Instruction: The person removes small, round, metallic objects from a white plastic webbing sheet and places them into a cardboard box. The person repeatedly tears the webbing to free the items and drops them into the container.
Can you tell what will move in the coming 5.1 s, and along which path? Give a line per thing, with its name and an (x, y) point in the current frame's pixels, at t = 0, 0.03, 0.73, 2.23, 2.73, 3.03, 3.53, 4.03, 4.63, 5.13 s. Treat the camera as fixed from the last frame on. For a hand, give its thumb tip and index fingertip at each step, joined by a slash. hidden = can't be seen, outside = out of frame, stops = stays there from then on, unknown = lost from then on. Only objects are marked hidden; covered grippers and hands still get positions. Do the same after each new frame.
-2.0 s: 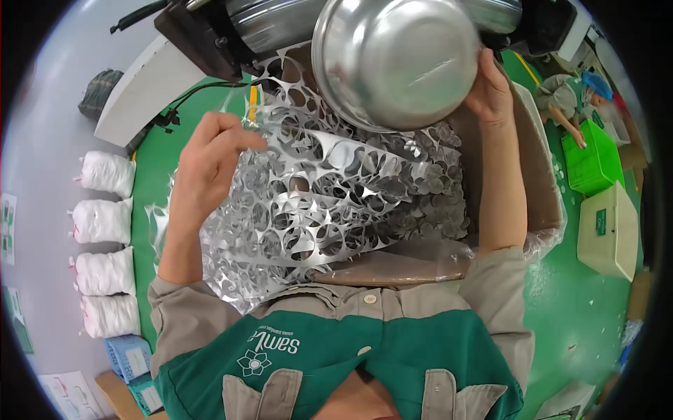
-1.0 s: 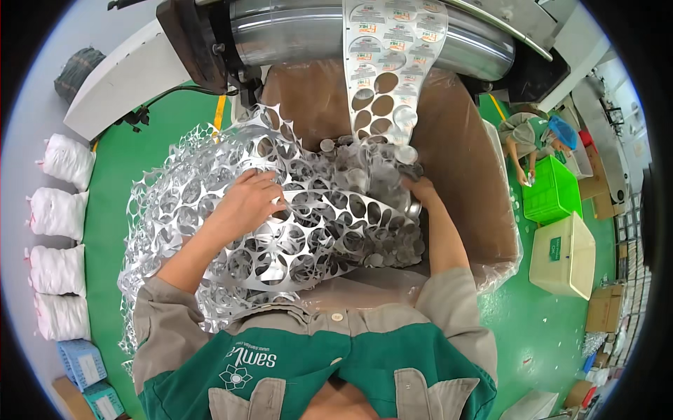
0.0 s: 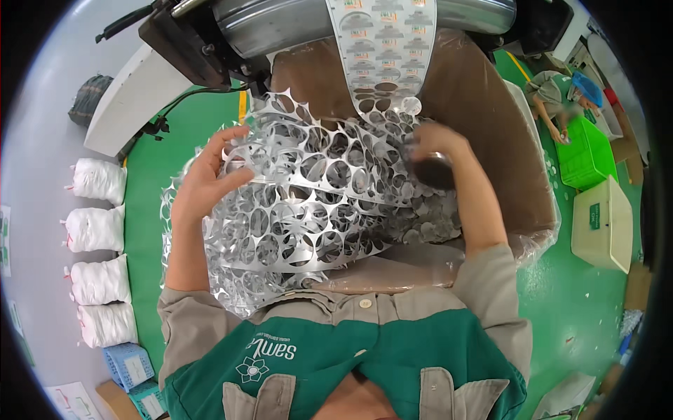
stainless steel bowl: (431, 166) (421, 154) (415, 171) (424, 178) (435, 179) (459, 119) (495, 92) (488, 50) (480, 129) (484, 179)
perforated silver foil webbing: (286, 205) (285, 207) (286, 204) (275, 214) (300, 197) (344, 198) (300, 199) (357, 186) (271, 209) (257, 225)
left hand: (246, 164)/(243, 139) (250, 166)/(245, 138) (234, 155)/(245, 138) (159, 233)/(155, 218) (250, 126)/(272, 101) (430, 152)/(429, 148) (442, 184)/(429, 172) (431, 142)/(431, 137) (329, 137)/(328, 131) (318, 131)/(319, 125)
right hand: (414, 159)/(415, 143) (414, 146)/(413, 131) (411, 148)/(410, 140) (413, 160)/(414, 149) (426, 161)/(438, 153) (455, 103)/(467, 91) (498, 76)/(511, 79) (507, 52)/(505, 46) (499, 98)/(498, 95) (442, 180)/(451, 172)

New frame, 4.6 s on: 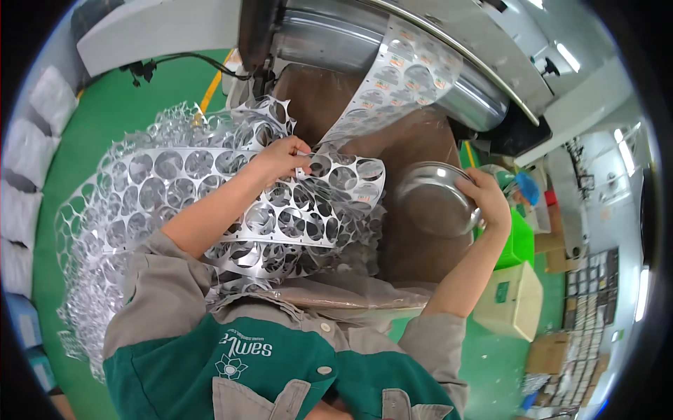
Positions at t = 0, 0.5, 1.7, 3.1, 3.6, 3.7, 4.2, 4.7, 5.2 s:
stainless steel bowl: (436, 201) (417, 241) (345, 202) (354, 215) (373, 180) (342, 213) (375, 155) (372, 213) (344, 212)
perforated silver foil webbing: (226, 205) (206, 215) (256, 220) (265, 216) (269, 195) (247, 201) (219, 192) (206, 220) (195, 218)
left hand: (308, 160)/(307, 154) (300, 150)/(302, 146) (282, 142)/(289, 137) (88, 123)/(118, 95) (35, 102)/outside unknown
right hand: (463, 183)/(462, 180) (378, 231)/(388, 227) (376, 193)/(366, 189) (368, 223)/(377, 213) (422, 180)/(403, 171) (362, 202)/(360, 199) (435, 175)/(414, 157) (387, 207)/(385, 195) (356, 203)/(361, 199)

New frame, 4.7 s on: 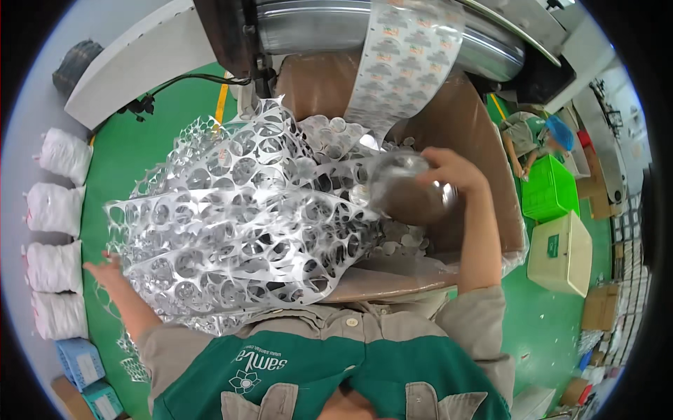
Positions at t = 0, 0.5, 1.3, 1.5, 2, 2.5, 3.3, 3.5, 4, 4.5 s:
stainless steel bowl: (410, 189) (382, 192) (350, 175) (387, 190) (409, 208) (401, 191) (437, 202) (408, 176) (446, 194) (408, 188)
perforated silver foil webbing: (247, 226) (235, 227) (226, 234) (225, 234) (245, 229) (292, 231) (284, 216) (262, 218) (253, 223) (229, 237)
left hand: (85, 262)/(94, 256) (110, 238)/(118, 237) (290, 273)/(305, 257) (275, 265)/(287, 251) (178, 235)/(180, 228) (312, 104)/(327, 69) (246, 259)/(279, 264) (252, 270)/(281, 279) (32, 274)/(37, 259) (191, 192)/(181, 167)
right hand: (424, 181)/(420, 168) (392, 180)/(397, 174) (388, 154)/(383, 154) (390, 179)/(393, 164) (418, 188)/(424, 189) (398, 194)/(408, 176) (399, 205)/(406, 189) (418, 169)/(422, 158) (414, 198)/(418, 188) (404, 196)/(408, 176)

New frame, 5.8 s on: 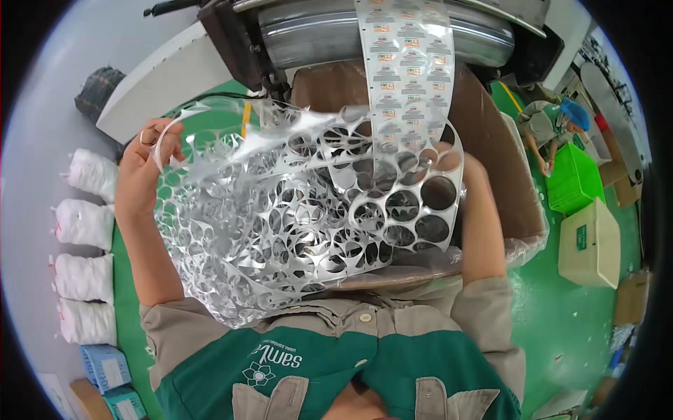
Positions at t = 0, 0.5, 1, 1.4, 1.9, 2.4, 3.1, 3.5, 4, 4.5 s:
stainless steel bowl: (426, 178) (432, 190) (369, 173) (410, 151) (436, 108) (472, 189) (442, 188) (394, 187) (446, 138) (444, 141)
perforated silver foil webbing: (289, 210) (278, 207) (267, 217) (279, 226) (317, 218) (310, 214) (305, 221) (295, 234) (298, 224) (320, 220)
left hand: (172, 137)/(178, 128) (96, 153)/(121, 151) (72, 164)/(93, 160) (128, 192)/(125, 179) (322, 195)/(348, 190) (253, 225)/(283, 221) (217, 237)/(225, 231) (154, 229)/(155, 231) (93, 174)/(97, 161) (326, 205)/(339, 155)
right hand: (431, 174)/(426, 156) (431, 203)/(436, 189) (395, 156)/(398, 157) (417, 141)/(426, 137) (486, 112)/(475, 104) (441, 183)/(440, 175) (437, 172)/(439, 159) (394, 180)/(403, 166) (447, 133)/(460, 128) (443, 142)/(455, 132)

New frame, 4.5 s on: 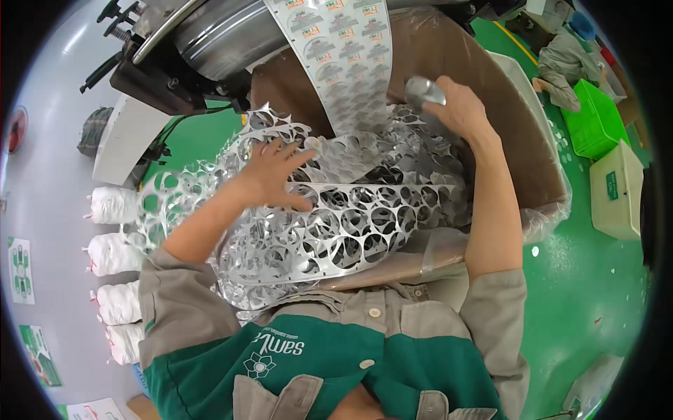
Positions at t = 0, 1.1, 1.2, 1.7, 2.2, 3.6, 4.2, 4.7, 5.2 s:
stainless steel bowl: (429, 103) (420, 141) (428, 166) (374, 166) (427, 86) (415, 143) (465, 75) (484, 103) (478, 101)
perforated silver foil webbing: (300, 220) (257, 214) (255, 216) (259, 212) (264, 212) (279, 203) (345, 184) (327, 193) (327, 189)
left hand: (304, 204)/(308, 148) (300, 201)/(264, 153) (298, 199)/(262, 153) (298, 203)/(262, 156) (295, 202)/(261, 155) (289, 201)/(264, 155) (366, 116)/(387, 80) (442, 187)/(428, 153) (417, 151)/(414, 123)
right hand: (428, 105)/(441, 89) (438, 126)/(443, 120) (433, 155)/(440, 146) (398, 141)/(403, 131) (449, 83)/(428, 77) (443, 145)/(460, 140) (466, 72)/(481, 62) (482, 100)/(494, 87) (478, 101)/(490, 87)

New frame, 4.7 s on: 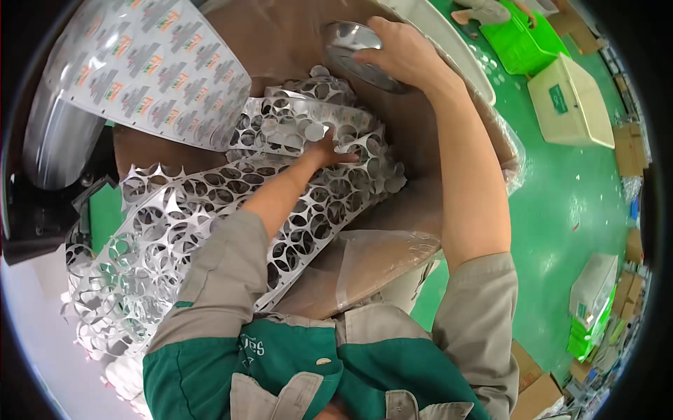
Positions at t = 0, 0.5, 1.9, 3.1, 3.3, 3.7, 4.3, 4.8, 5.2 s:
stainless steel bowl: (364, 57) (357, 57) (323, 116) (306, 144) (304, 90) (321, 184) (276, 91) (279, 122) (320, 118)
perforated silver foil webbing: (237, 215) (227, 221) (190, 276) (177, 286) (175, 287) (175, 289) (172, 278) (168, 306) (183, 335)
left hand: (353, 161)/(328, 127) (306, 139)/(295, 108) (221, 242)/(217, 222) (173, 219)/(169, 211) (205, 243)/(208, 234) (245, 325)/(251, 319) (244, 281)/(256, 279) (251, 282)/(256, 275) (256, 259)/(257, 254)
right hand: (359, 56)/(372, 32) (357, 56)/(370, 34) (331, 110)/(332, 95) (313, 146)/(319, 116) (306, 84)/(312, 57) (292, 144)/(308, 131) (325, 87)/(326, 78) (290, 76)/(280, 69) (311, 111)/(316, 99)

